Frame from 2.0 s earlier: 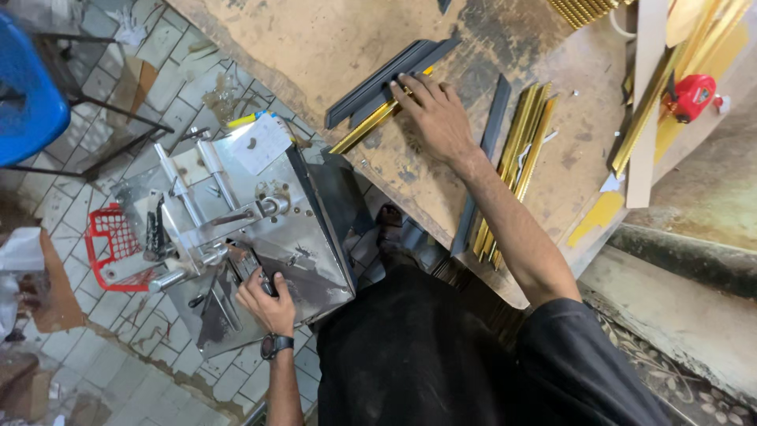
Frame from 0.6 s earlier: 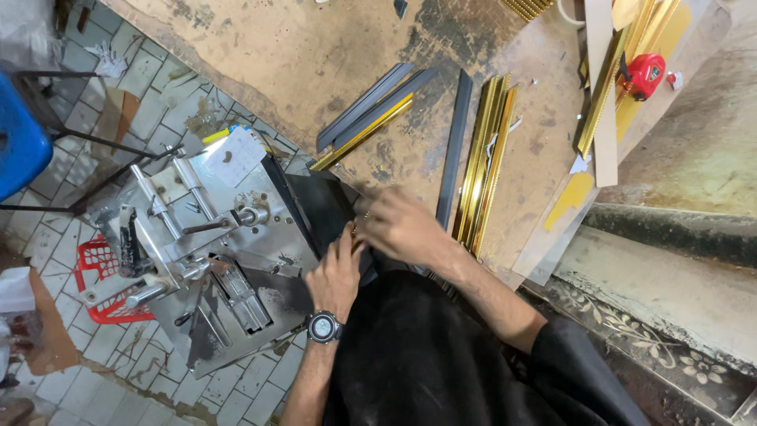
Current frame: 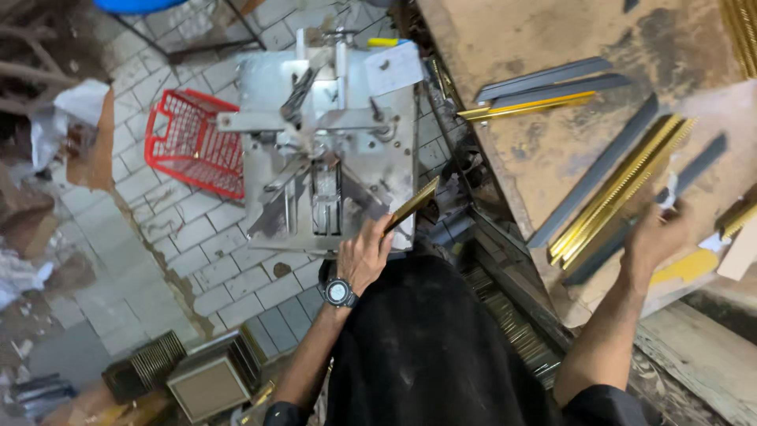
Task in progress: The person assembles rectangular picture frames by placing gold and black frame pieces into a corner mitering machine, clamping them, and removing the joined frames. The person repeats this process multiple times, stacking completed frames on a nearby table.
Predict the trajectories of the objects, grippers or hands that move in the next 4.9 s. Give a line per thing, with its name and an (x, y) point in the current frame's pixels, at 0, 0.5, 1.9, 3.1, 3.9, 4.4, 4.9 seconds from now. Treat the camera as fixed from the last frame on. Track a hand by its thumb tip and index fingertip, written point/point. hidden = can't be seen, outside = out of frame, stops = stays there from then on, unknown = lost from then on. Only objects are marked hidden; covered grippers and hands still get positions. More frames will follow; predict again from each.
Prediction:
short gold frame piece with dark back: (405, 211) (290, 193) (299, 179) (294, 223) (711, 118) (711, 118) hidden
long gold frame piece with dark back: (647, 209) (399, 237) (398, 206) (374, 224) (648, 239) stops
short gold frame piece with dark back: (528, 106) (528, 106) (528, 106) (528, 106) (547, 92) (434, 169) (298, 175)
long gold frame piece with dark back: (594, 172) (594, 172) (594, 172) (594, 172) (588, 163) (604, 182) (398, 215)
left hand: (388, 234)/(384, 213) (285, 214)/(281, 197) (299, 188)/(289, 173) (291, 237)/(286, 225) (522, 112)/(528, 95) (413, 189)/(410, 175) (289, 200)/(286, 188)
right hand: (646, 202)/(669, 192) (379, 237)/(373, 220) (362, 194)/(357, 179) (393, 271)/(387, 248) (573, 180)/(603, 179) (591, 234)/(597, 220) (378, 223)/(378, 208)

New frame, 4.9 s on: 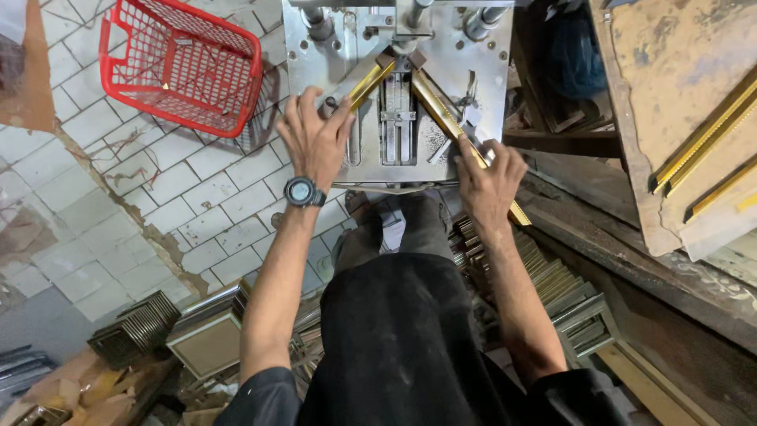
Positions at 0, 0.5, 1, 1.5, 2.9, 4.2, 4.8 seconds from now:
short gold frame piece with dark back: hidden hidden hidden hidden hidden (577, 151) (449, 94)
long gold frame piece with dark back: (727, 183) (727, 183) (727, 183) (727, 183) (727, 183) (439, 253) (442, 210)
short gold frame piece with dark back: (360, 91) (359, 78) (368, 83) (364, 83) (282, 250) (255, 296) (303, 238)
long gold frame piece with dark back: (470, 144) (459, 118) (465, 126) (465, 122) (357, 213) (361, 265) (324, 121)
left hand: (350, 124)/(347, 107) (360, 99)/(356, 76) (366, 101)/(362, 80) (363, 105)/(365, 84) (350, 206)/(357, 194) (347, 250)/(323, 236) (328, 132)/(336, 106)
right hand: (456, 153)/(462, 132) (447, 112)/(438, 88) (441, 109)/(438, 88) (442, 110)/(437, 88) (695, 167)/(736, 162) (542, 201)/(581, 201) (457, 121)/(457, 103)

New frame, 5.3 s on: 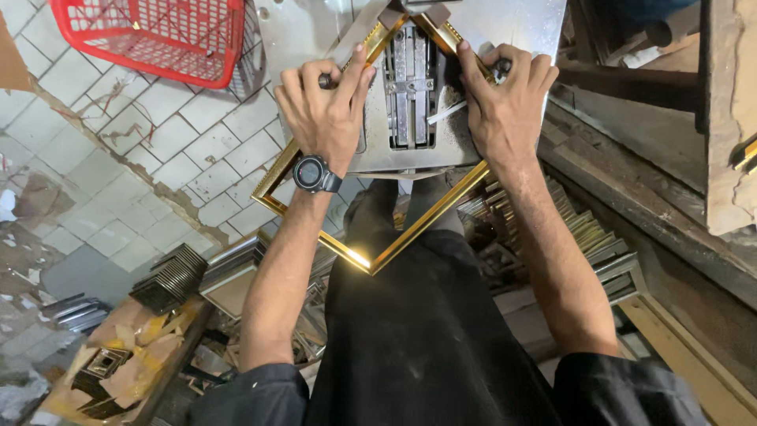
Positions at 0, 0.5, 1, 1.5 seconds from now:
long gold frame piece with dark back: (450, 199) (446, 204) (444, 214) (440, 208)
left hand: (371, 75)/(363, 48) (372, 64)/(343, 29) (374, 72)/(335, 40) (374, 72)/(335, 40)

